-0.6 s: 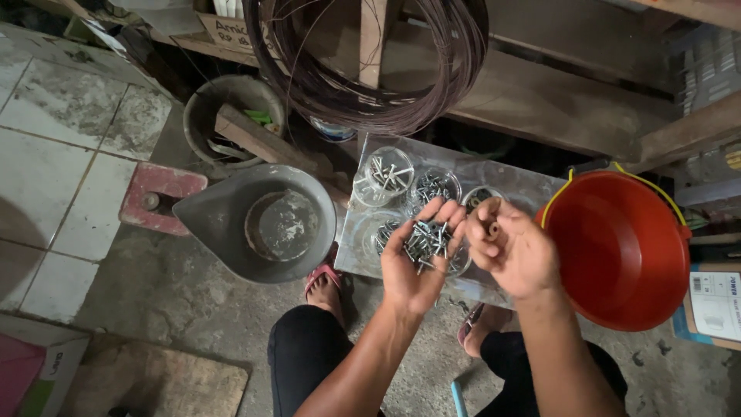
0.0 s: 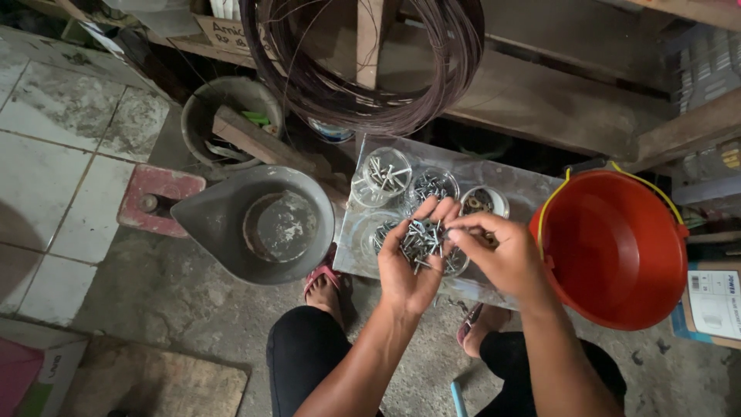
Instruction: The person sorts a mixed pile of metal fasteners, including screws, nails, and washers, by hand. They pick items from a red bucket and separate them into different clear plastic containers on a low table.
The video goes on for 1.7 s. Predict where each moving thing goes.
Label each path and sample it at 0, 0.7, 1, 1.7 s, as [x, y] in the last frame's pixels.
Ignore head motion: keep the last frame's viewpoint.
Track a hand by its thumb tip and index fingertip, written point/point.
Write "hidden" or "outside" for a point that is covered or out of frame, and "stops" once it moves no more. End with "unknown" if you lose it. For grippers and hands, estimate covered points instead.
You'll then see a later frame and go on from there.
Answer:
right hand: [452, 237]/[448, 229] [446, 226]/[444, 219] [501, 195]/[481, 216] [439, 226]/[440, 219]

